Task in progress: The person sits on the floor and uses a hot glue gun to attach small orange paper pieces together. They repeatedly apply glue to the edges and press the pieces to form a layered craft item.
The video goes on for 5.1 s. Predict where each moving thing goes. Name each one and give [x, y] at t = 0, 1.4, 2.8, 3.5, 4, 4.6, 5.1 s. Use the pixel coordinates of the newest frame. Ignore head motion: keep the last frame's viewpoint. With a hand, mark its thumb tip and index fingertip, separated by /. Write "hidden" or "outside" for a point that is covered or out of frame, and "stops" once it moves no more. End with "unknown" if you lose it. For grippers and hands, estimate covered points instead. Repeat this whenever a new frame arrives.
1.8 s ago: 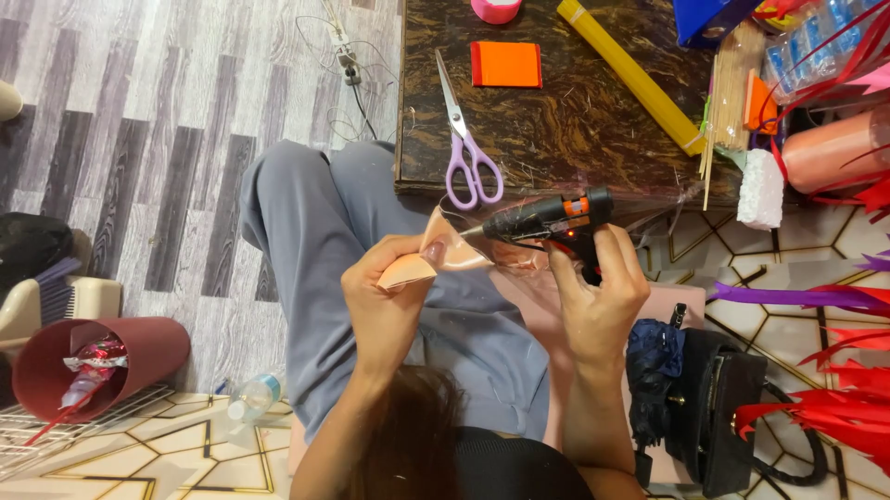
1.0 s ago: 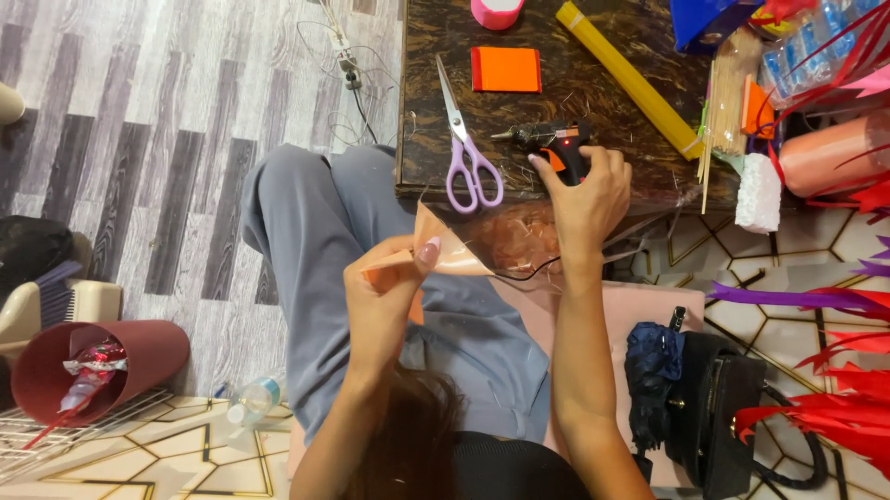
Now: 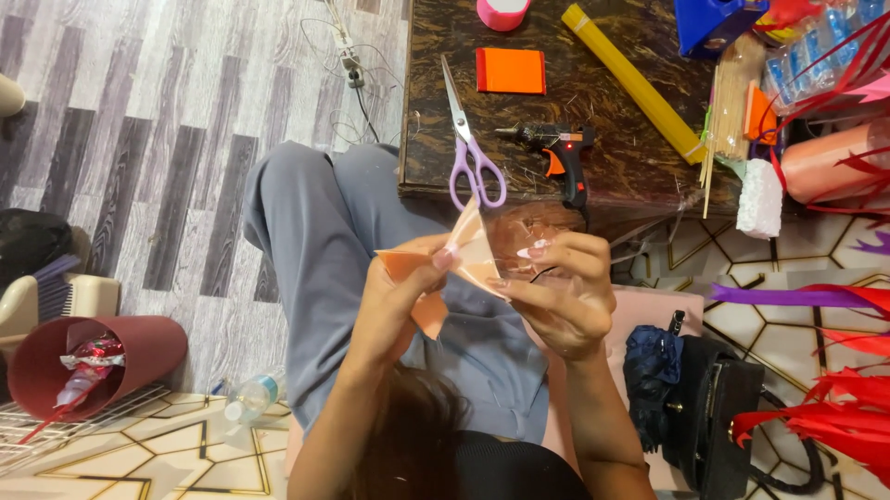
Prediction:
stack of peach ribbon strips: [412, 278] [443, 298] [450, 290] [448, 260] [450, 263] [445, 266] [442, 271]
peach ribbon piece: [474, 251] [484, 247] [497, 245] [488, 257] [486, 267] [482, 271] [479, 272]
left hand: [449, 250]/[458, 242] [493, 285]/[496, 289] [488, 284]/[486, 283] [487, 253]/[489, 253] [482, 258]/[491, 260] stops
right hand: [498, 291]/[502, 288] [496, 275]/[535, 264] [502, 263]/[538, 238] [501, 244]/[498, 226] [495, 248]/[494, 232] [497, 260]/[488, 247] [496, 259]/[486, 242]

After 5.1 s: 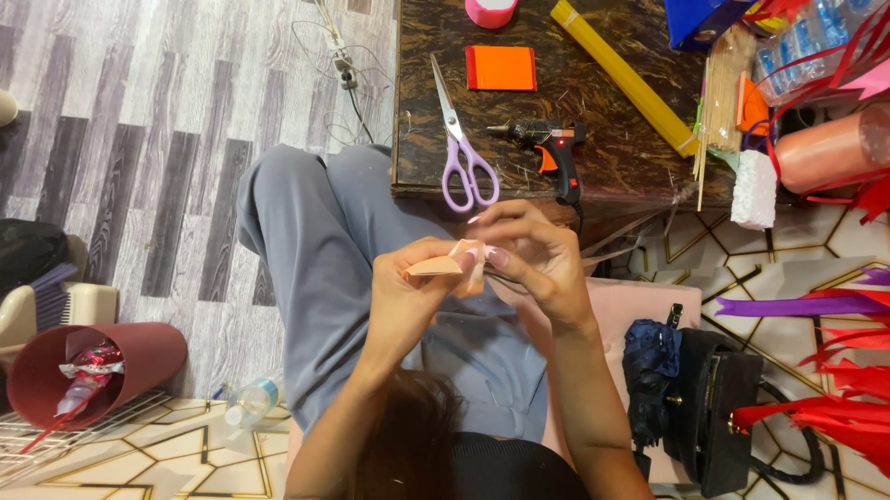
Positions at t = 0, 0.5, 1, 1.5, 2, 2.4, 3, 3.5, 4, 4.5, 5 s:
black and orange hot glue gun: [553, 143] [553, 143] [553, 143] [553, 143] [553, 143] [553, 143] [553, 143] [553, 143] [553, 143] [557, 151] [546, 211]
stack of peach ribbon strips: [434, 267] [430, 272] [427, 264] [432, 271] [433, 272] [415, 266] [424, 268] [420, 268] [409, 270] [394, 264] [399, 260]
peach ribbon piece: [470, 267] [468, 266] [471, 262] [474, 267] [478, 268] [565, 227] hidden hidden hidden hidden hidden
peach ribbon piece: hidden hidden hidden hidden hidden hidden [450, 281] [461, 262] [457, 254] [446, 247] [451, 248]
left hand: [474, 258]/[477, 256] [475, 253]/[472, 245] [461, 244]/[464, 235] [469, 253]/[470, 243] [470, 250]/[473, 243] [430, 238]/[445, 219] [439, 238]/[455, 230] [452, 241]/[452, 238] [441, 243]/[436, 243] [429, 239]/[424, 239] [438, 233]/[435, 235]
right hand: [487, 254]/[476, 237] [474, 256]/[474, 258] [486, 243]/[473, 252] [479, 251]/[478, 244] [487, 255]/[480, 250] [573, 228]/[579, 228] [594, 236]/[604, 217] [456, 276]/[459, 266] [547, 176]/[583, 169] [548, 176]/[577, 163] [527, 246]/[547, 218]

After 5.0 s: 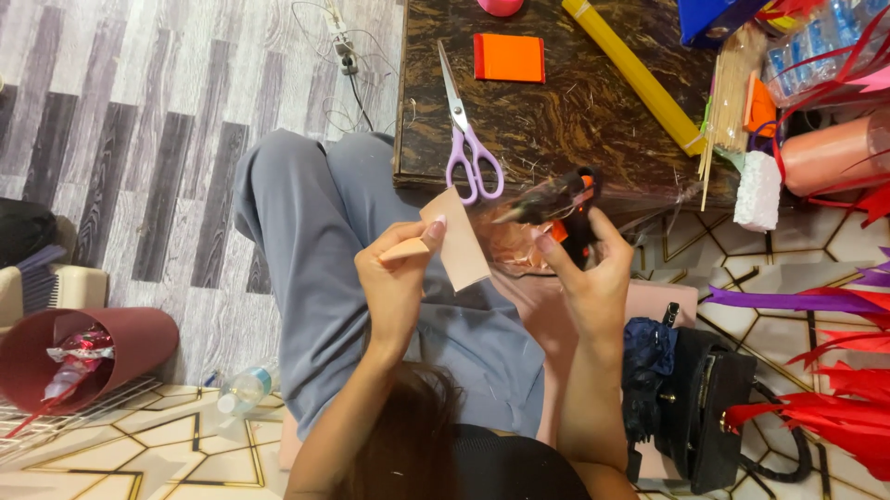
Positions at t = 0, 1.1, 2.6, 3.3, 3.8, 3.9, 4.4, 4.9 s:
black and orange hot glue gun: [559, 206] [570, 201] [547, 236] [572, 148] [562, 143] stops
stack of peach ribbon strips: [403, 251] [422, 273] [378, 260] [373, 255] [380, 251] [381, 249] [410, 257] [407, 258]
peach ribbon piece: [456, 240] [465, 248] [424, 227] [438, 240] [435, 236] [435, 237] [469, 259] [467, 268]
left hand: [444, 225]/[440, 227] [454, 235]/[450, 231] [402, 209]/[398, 209] [410, 218]/[410, 214] [411, 214]/[416, 218] [416, 216]/[419, 217] [454, 233]/[460, 237] [451, 230]/[460, 254]
right hand: [534, 241]/[554, 213] [559, 221]/[576, 229] [535, 254]/[555, 253] [556, 170]/[597, 159] [544, 163]/[587, 159] [555, 165]/[589, 159] [463, 238]/[475, 215] [473, 237]/[469, 232]

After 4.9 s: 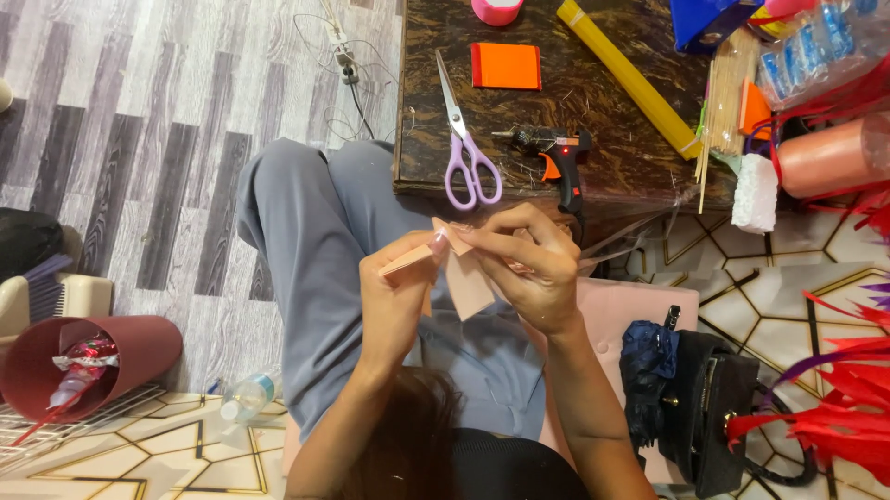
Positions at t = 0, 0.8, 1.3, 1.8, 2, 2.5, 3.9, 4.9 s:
stack of peach ribbon strips: [406, 262] [403, 266] [435, 277] [428, 276] [427, 274] [429, 265] [435, 280] [432, 277]
peach ribbon piece: [464, 271] [457, 266] [466, 284] [468, 286] [466, 281] [470, 270] [497, 216] [497, 222]
left hand: [448, 234]/[458, 258] [440, 235]/[456, 251] [458, 247]/[470, 253] [470, 258]/[474, 259] [468, 254]/[472, 255] [470, 254]/[470, 249] [471, 245]/[476, 228] [472, 249]/[475, 232]
right hand: [470, 241]/[466, 236] [470, 247]/[453, 243] [472, 239]/[464, 216] [460, 238]/[465, 231] [463, 233]/[468, 228] [470, 216]/[476, 212] [490, 245]/[495, 235] [463, 261]/[481, 217]

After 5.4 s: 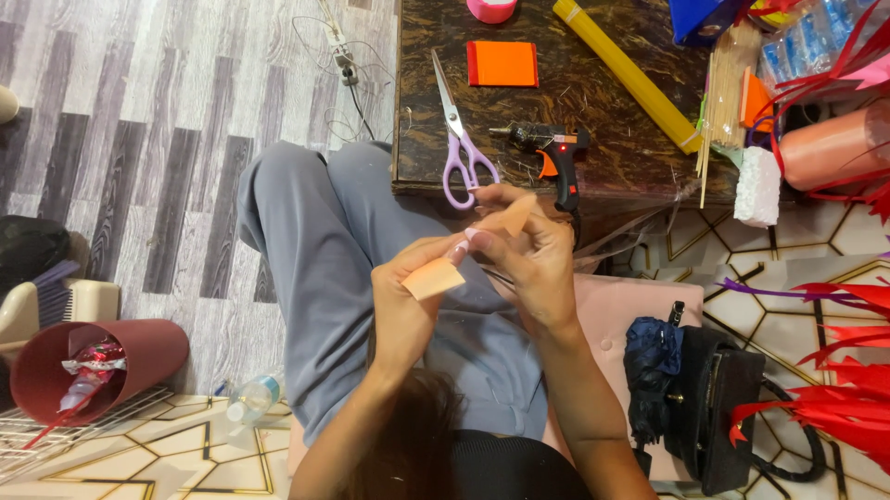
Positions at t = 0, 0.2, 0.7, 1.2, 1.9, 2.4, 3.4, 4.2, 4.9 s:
black and orange hot glue gun: [556, 144] [556, 144] [556, 144] [556, 144] [556, 144] [556, 147] [552, 201] stops
stack of peach ribbon strips: [432, 279] [428, 271] [436, 262] [421, 268] [436, 253] [418, 249] [402, 243] [405, 244] [409, 247]
peach ribbon piece: [501, 224] [495, 220] [506, 225] [487, 234] [473, 222] [464, 225] [447, 216] [452, 217] [456, 221]
left hand: [468, 248]/[473, 237] [462, 246]/[465, 240] [467, 249]/[470, 244] [456, 250]/[452, 258] [478, 242]/[469, 224] [455, 226]/[454, 224] [438, 218]/[440, 215] [445, 218]/[447, 215] [449, 221]/[448, 218]
right hand: [470, 236]/[471, 233] [490, 223]/[473, 221] [473, 232]/[476, 226] [548, 201]/[536, 187] [490, 231]/[494, 230] [526, 172]/[580, 171] [547, 224]/[574, 204] [550, 220]/[579, 202] [551, 215]/[582, 199]

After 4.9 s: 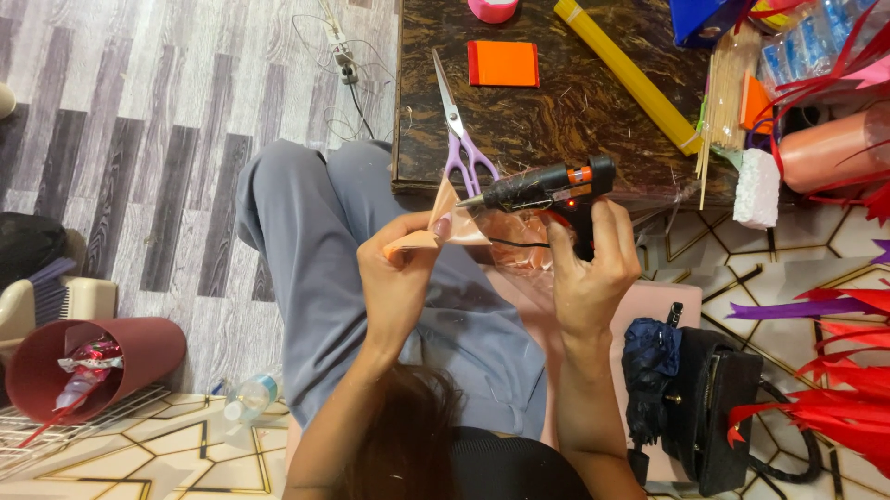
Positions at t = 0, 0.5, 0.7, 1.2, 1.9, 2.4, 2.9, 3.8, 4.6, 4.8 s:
black and orange hot glue gun: [556, 193] [558, 192] [563, 177] [560, 141] stops
stack of peach ribbon strips: [409, 244] [416, 248] [418, 255] [406, 246] [423, 262] [428, 265] [440, 282] [448, 273] [441, 292] [439, 294]
peach ribbon piece: [456, 218] [460, 219] [464, 226] [464, 227] [478, 234] [479, 235] [492, 238] [495, 227] [495, 233] [497, 235]
left hand: [449, 218]/[449, 216] [452, 226]/[452, 221] [458, 227]/[458, 222] [458, 228]/[461, 227] [468, 239]/[470, 235] [473, 236]/[476, 235] [469, 248]/[473, 251] [490, 265]/[494, 262] [494, 274]/[497, 264] [495, 277]/[497, 264]
right hand: [552, 213]/[583, 197] [554, 208]/[584, 194] [551, 198]/[588, 182] [539, 161]/[589, 153] [510, 256]/[507, 259] [504, 265]/[499, 264] [505, 267]/[510, 263] [501, 264]/[513, 258] [500, 264]/[529, 260] [501, 266]/[532, 262]

